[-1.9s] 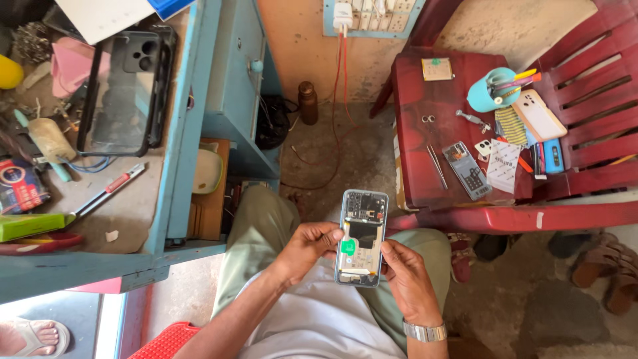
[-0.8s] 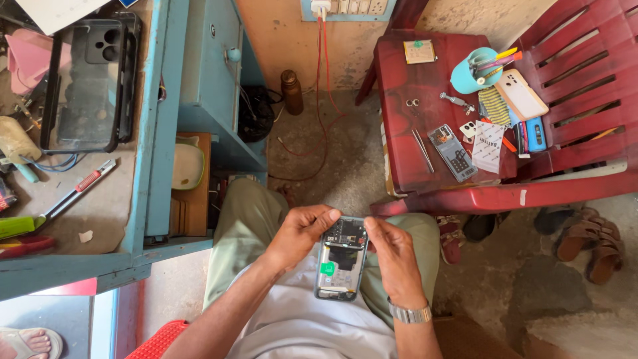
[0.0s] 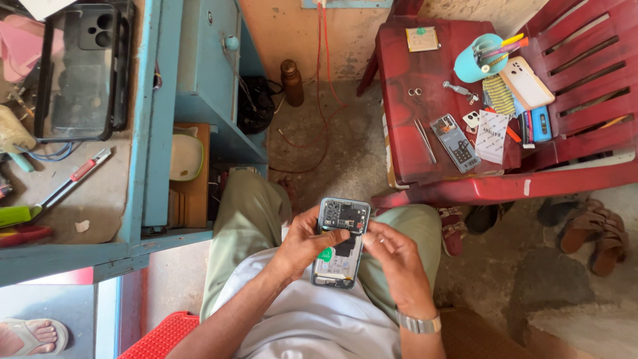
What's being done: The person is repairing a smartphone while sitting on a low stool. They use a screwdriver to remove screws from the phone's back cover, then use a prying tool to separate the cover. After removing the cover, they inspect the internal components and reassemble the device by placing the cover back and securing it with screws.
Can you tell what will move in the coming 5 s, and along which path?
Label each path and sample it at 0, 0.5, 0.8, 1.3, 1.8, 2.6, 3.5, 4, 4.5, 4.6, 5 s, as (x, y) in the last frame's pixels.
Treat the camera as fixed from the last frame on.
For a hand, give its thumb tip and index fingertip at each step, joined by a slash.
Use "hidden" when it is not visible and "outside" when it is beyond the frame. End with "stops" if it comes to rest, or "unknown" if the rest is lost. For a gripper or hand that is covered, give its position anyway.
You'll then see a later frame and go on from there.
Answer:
light blue smartphone with open back: (340, 243) (344, 245) (344, 245) (342, 246) (343, 256) (343, 256) (342, 256) (342, 256) (341, 253) (341, 248) (345, 238)
left hand: (348, 236)/(350, 220) (350, 238)/(350, 217) (347, 237)/(350, 218) (344, 236)/(347, 219) (345, 243)/(350, 226) (346, 247)/(342, 232) (345, 243)/(334, 236) (345, 247)/(335, 237) (343, 246)/(332, 238) (343, 247)/(332, 237) (347, 257)/(339, 240)

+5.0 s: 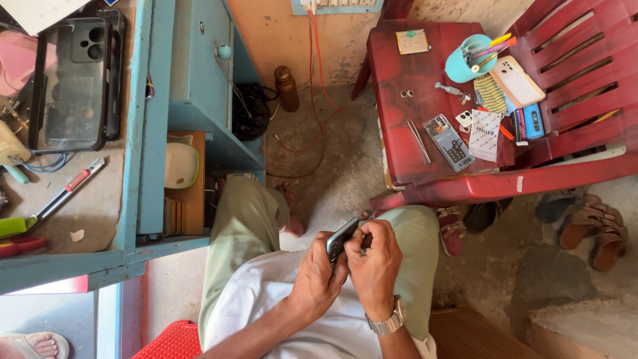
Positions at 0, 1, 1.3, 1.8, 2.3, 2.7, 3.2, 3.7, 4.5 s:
light blue smartphone with open back: (342, 239) (328, 244) (336, 246) (338, 242) (343, 243) (332, 239) (342, 244) (357, 261) (347, 264)
left hand: (345, 258)/(336, 242) (328, 230)/(328, 216) (334, 232)/(336, 215) (311, 214)/(326, 214) (315, 242)/(329, 232) (304, 225)/(313, 217) (316, 227)/(314, 195) (332, 259)/(345, 247) (329, 263)/(346, 248)
right hand: (357, 231)/(363, 229) (384, 245)/(392, 235) (360, 254)/(350, 248) (358, 255)/(349, 246) (359, 250)/(351, 240) (354, 253)/(345, 242) (370, 251)/(356, 236) (385, 248)/(361, 241) (358, 262)/(360, 247)

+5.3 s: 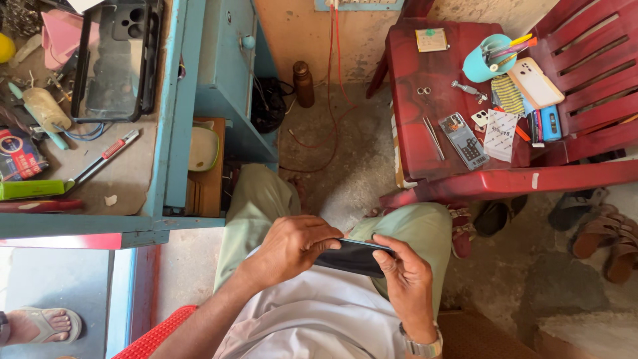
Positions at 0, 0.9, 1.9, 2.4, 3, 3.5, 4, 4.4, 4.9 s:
light blue smartphone with open back: (354, 257) (358, 250) (362, 247) (355, 253) (343, 238) (341, 248) (343, 239) (341, 258) (330, 284)
left hand: (337, 245)/(338, 235) (336, 248)/(341, 235) (326, 265)/(337, 220) (327, 264)/(333, 241) (318, 232)/(320, 199) (314, 235)/(320, 203) (322, 230)/(332, 200) (334, 240)/(343, 230) (335, 255)/(340, 245)
right hand: (375, 253)/(374, 238) (373, 255)/(373, 241) (389, 241)/(380, 232) (381, 247)/(366, 241) (371, 254)/(372, 229) (362, 258)/(359, 234) (362, 253)/(361, 232) (365, 245)/(364, 225) (353, 260)/(352, 242)

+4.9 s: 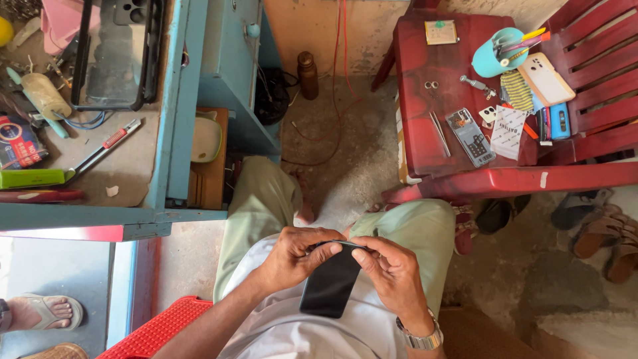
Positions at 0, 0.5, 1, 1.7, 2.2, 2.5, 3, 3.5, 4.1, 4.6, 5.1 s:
light blue smartphone with open back: (332, 279) (335, 242) (345, 234) (358, 233) (350, 211) (344, 208) (347, 203) (355, 204) (358, 204) (362, 209) (364, 214)
left hand: (339, 250)/(343, 240) (323, 227)/(329, 214) (326, 207)/(336, 190) (333, 198)/(344, 178) (347, 204)/(355, 197) (345, 202)/(351, 189) (348, 201)/(351, 192) (356, 205)/(359, 198) (352, 212)/(356, 194) (337, 223)/(347, 211) (335, 228)/(346, 218)
right hand: (356, 255)/(355, 238) (345, 265)/(345, 254) (360, 257)/(367, 247) (380, 240)/(360, 237) (378, 236)/(373, 224) (495, 158)/(491, 157) (475, 143)/(479, 141) (481, 148)/(485, 146) (438, 145)/(436, 140) (387, 205)/(381, 198) (384, 221)/(374, 204)

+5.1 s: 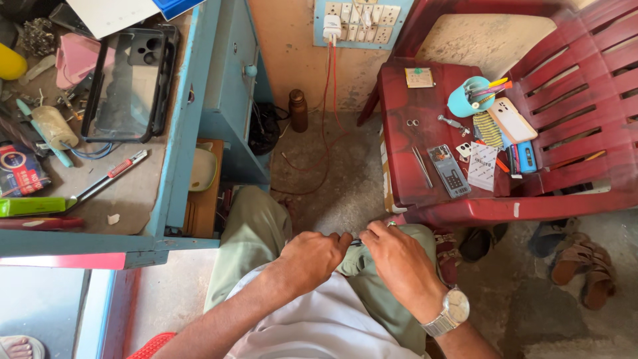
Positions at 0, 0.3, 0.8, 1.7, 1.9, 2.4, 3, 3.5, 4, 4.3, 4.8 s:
light blue smartphone with open back: (354, 242) (353, 241) (354, 249) (325, 234) (325, 234) (326, 234) (323, 234) (370, 203) (436, 167) (437, 165) (442, 168)
grey-blue phone back cover: (449, 171) (449, 171) (449, 171) (449, 171) (449, 171) (447, 178) (488, 153) (548, 150) (567, 149) stops
left hand: (326, 257)/(337, 247) (326, 258)/(339, 239) (327, 261)/(346, 240) (323, 227)/(329, 223) (324, 227)/(329, 223) (324, 229)/(330, 225) (319, 226)/(325, 224) (363, 196)/(366, 193) (435, 158)/(424, 157) (437, 157)/(429, 153) (443, 162)/(430, 162)
right hand: (374, 249)/(364, 232) (372, 241)/(366, 223) (384, 255)/(364, 238) (504, 169)/(503, 162) (485, 167)/(484, 161) (443, 191)/(462, 175) (491, 161)/(492, 166) (549, 162)/(543, 169) (567, 164)/(559, 169) stops

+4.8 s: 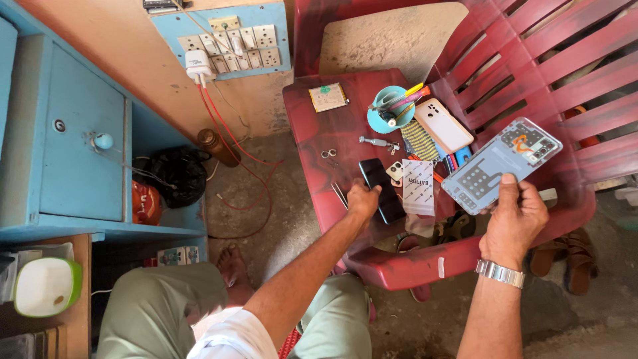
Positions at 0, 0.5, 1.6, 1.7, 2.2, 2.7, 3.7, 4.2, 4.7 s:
grey-blue phone back cover: (501, 166) (501, 167) (410, 186) (342, 222) (212, 303) (230, 302) (223, 272) (218, 279) (214, 302)
blue and white battery box: outside outside outside outside outside outside outside outside (29, 108)
left hand: (381, 183)/(369, 184) (382, 191)/(369, 200) (280, 240)/(285, 228) (249, 254)/(265, 230) (209, 242)/(227, 237) (239, 236)/(259, 234) (244, 223)/(258, 227) (244, 225)/(255, 232) (227, 235)/(246, 237)
right hand: (509, 175)/(501, 181) (514, 177)/(502, 175) (430, 177)/(425, 179) (366, 213)/(362, 213) (276, 260)/(283, 257) (70, 249)/(85, 240) (3, 46)/(11, 59) (30, 45)/(25, 47) (205, 147)/(189, 147)

